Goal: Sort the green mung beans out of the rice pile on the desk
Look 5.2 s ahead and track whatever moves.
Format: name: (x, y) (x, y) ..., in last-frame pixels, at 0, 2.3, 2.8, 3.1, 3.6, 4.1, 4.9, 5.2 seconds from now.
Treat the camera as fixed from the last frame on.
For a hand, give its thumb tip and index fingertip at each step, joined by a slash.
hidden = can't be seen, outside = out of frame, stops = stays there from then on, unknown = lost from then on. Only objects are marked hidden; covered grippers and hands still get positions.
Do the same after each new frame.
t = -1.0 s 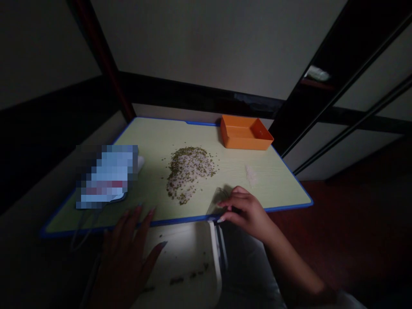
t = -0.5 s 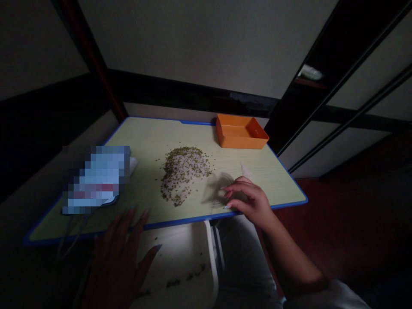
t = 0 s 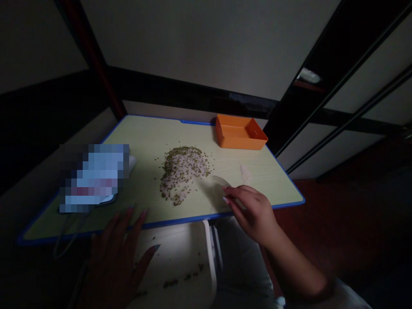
curved metal tweezers: (224, 186) (239, 170) (229, 172) (240, 165) (178, 191) (176, 194) (198, 198) (203, 193)
right hand: (228, 199)/(220, 192) (243, 174)/(242, 181) (233, 178)/(231, 179) (245, 170)/(242, 174) (180, 190)/(183, 189) (179, 191)/(181, 190) (204, 196)/(203, 196) (211, 190)/(208, 190)

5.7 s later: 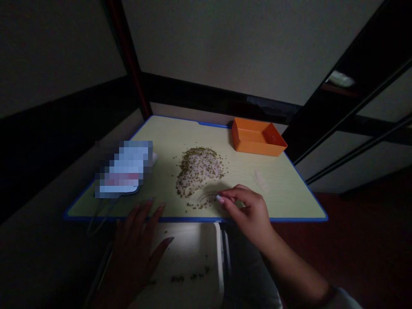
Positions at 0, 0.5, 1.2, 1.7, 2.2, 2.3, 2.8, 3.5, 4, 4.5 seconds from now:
curved metal tweezers: (210, 196) (200, 200) (202, 198) (200, 201) (202, 198) (201, 197) (197, 193) (198, 196) (195, 199) (187, 198)
left hand: (165, 237)/(161, 208) (167, 239)/(162, 209) (167, 238)/(161, 210) (167, 239)/(162, 210) (167, 240)/(161, 210) (166, 240)/(162, 210) (166, 240)/(161, 211) (166, 239)/(162, 210) (167, 240)/(162, 210) (171, 246)/(159, 210)
right hand: (220, 198)/(217, 200) (209, 203)/(209, 210) (211, 200)/(209, 205) (209, 203)/(209, 212) (211, 201)/(209, 205) (209, 200)/(207, 204) (204, 196)/(202, 198) (207, 198)/(205, 201) (205, 199)/(201, 204) (195, 198)/(192, 200)

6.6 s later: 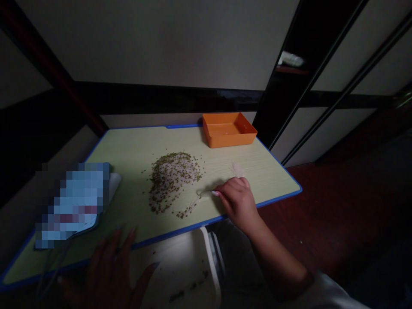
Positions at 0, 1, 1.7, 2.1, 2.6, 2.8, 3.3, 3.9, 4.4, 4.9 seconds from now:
curved metal tweezers: (208, 191) (207, 199) (205, 199) (199, 204) (193, 206) (188, 210) (182, 209) (205, 187) (191, 192) (207, 187)
right hand: (216, 191)/(214, 195) (217, 197)/(211, 198) (213, 197)/(207, 194) (208, 202)/(201, 199) (202, 206)/(195, 203) (201, 208)/(194, 209) (193, 208)/(197, 215) (214, 187)/(216, 196) (201, 191)/(203, 197) (214, 185)/(219, 193)

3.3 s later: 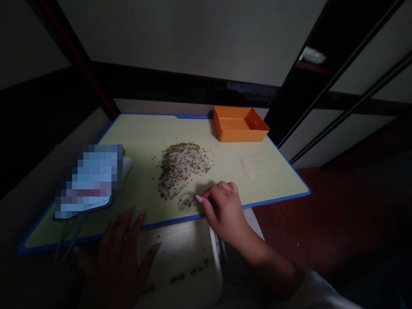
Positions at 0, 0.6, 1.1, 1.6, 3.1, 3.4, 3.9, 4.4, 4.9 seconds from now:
curved metal tweezers: (191, 197) (213, 179) (200, 182) (215, 178) (193, 189) (191, 189) (179, 196) (179, 199) (181, 203)
right hand: (201, 197)/(204, 204) (222, 180)/(224, 189) (209, 182)/(210, 188) (223, 178)/(227, 185) (202, 189)/(207, 196) (199, 189)/(204, 195) (187, 195)/(195, 198) (186, 199)/(194, 203) (187, 199)/(199, 206)

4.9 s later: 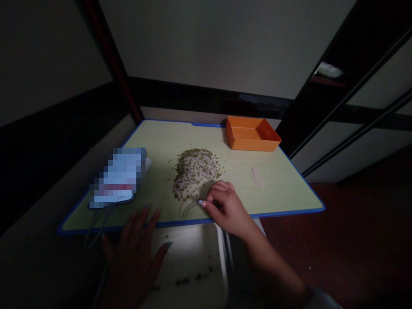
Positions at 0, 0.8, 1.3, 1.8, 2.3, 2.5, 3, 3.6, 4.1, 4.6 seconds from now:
curved metal tweezers: (193, 204) (215, 187) (226, 191) (222, 190) (221, 194) (221, 192) (218, 194) (215, 200) (216, 203) (215, 198)
right hand: (200, 202)/(210, 210) (225, 188)/(230, 199) (232, 190)/(242, 199) (228, 190)/(238, 200) (228, 195)/(239, 204) (228, 193)/(238, 202) (226, 194)/(236, 204) (222, 200)/(234, 207) (221, 202)/(236, 209) (222, 198)/(233, 207)

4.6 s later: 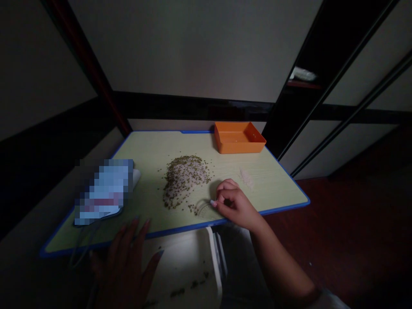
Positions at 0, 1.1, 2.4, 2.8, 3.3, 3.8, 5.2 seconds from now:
curved metal tweezers: (205, 203) (208, 201) (211, 198) (210, 199) (208, 199) (208, 200) (207, 195)
right hand: (211, 203)/(222, 210) (216, 201)/(226, 209) (218, 197)/(227, 207) (216, 199)/(225, 208) (215, 199)/(224, 208) (215, 200)/(224, 209) (215, 189)/(217, 198)

